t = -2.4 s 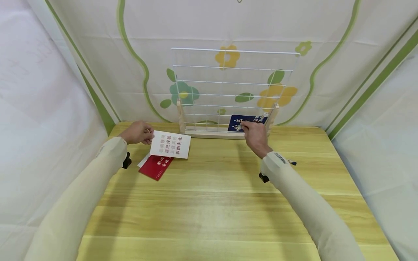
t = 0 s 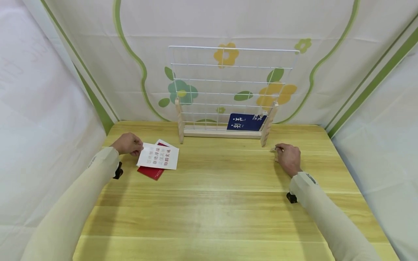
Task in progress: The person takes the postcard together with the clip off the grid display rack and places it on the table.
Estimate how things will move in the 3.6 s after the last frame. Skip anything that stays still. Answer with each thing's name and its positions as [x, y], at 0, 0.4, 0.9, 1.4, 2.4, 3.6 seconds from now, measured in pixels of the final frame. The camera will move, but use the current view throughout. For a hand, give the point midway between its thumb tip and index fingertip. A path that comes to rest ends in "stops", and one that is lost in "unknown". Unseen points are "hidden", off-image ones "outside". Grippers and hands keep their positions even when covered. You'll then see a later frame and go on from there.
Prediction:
left hand: [140, 150] [139, 151] [139, 152] [138, 154] [175, 134] [220, 120]
right hand: [279, 147] [279, 148] [280, 150] [280, 151] [273, 122] [264, 110]

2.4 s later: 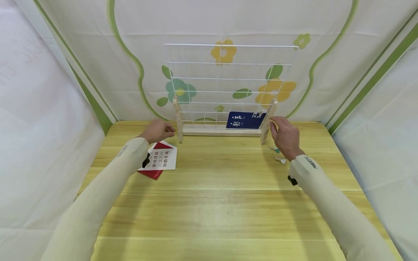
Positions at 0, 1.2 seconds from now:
left hand: [173, 134] [219, 119]
right hand: [272, 120] [263, 108]

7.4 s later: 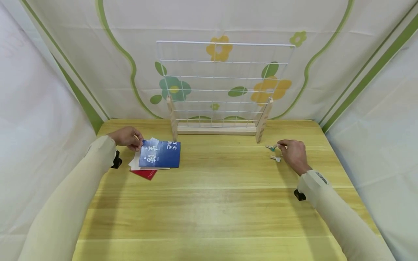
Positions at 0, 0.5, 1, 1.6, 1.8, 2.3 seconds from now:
small pale wooden clip: [277, 146] [278, 148] [278, 151] stops
right hand: [280, 144] [281, 147] [281, 150] [282, 153] stops

